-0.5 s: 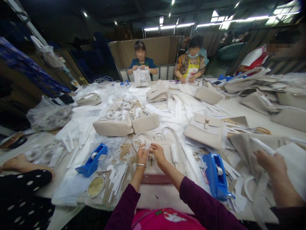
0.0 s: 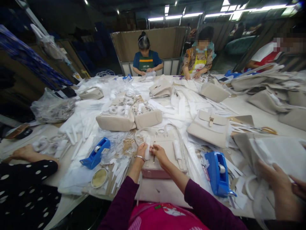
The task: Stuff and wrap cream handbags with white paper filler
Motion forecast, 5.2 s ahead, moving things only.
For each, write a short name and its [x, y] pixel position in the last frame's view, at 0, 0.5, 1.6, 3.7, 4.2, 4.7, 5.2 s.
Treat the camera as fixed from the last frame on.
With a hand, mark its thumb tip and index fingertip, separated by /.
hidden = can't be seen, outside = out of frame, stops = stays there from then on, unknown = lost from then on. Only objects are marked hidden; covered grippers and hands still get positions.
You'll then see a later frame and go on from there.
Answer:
left hand: [148, 144]/[150, 144] [148, 153]/[148, 150] [147, 158]/[150, 155] unknown
right hand: [150, 149]/[151, 146] [150, 155]/[149, 154] [150, 154]/[152, 153] unknown

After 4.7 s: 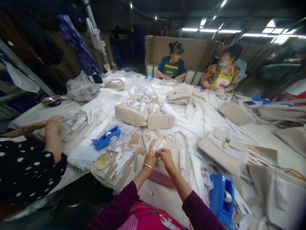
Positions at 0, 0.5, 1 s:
right hand: [158, 152]/[157, 155] [161, 157]/[160, 158] [159, 152]/[159, 147]

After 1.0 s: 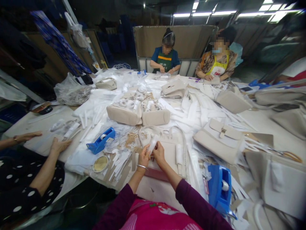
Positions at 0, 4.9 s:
cream handbag with wrapped handles: [126, 111] [169, 144]
left hand: [151, 151]/[151, 146] [137, 146]/[141, 146]

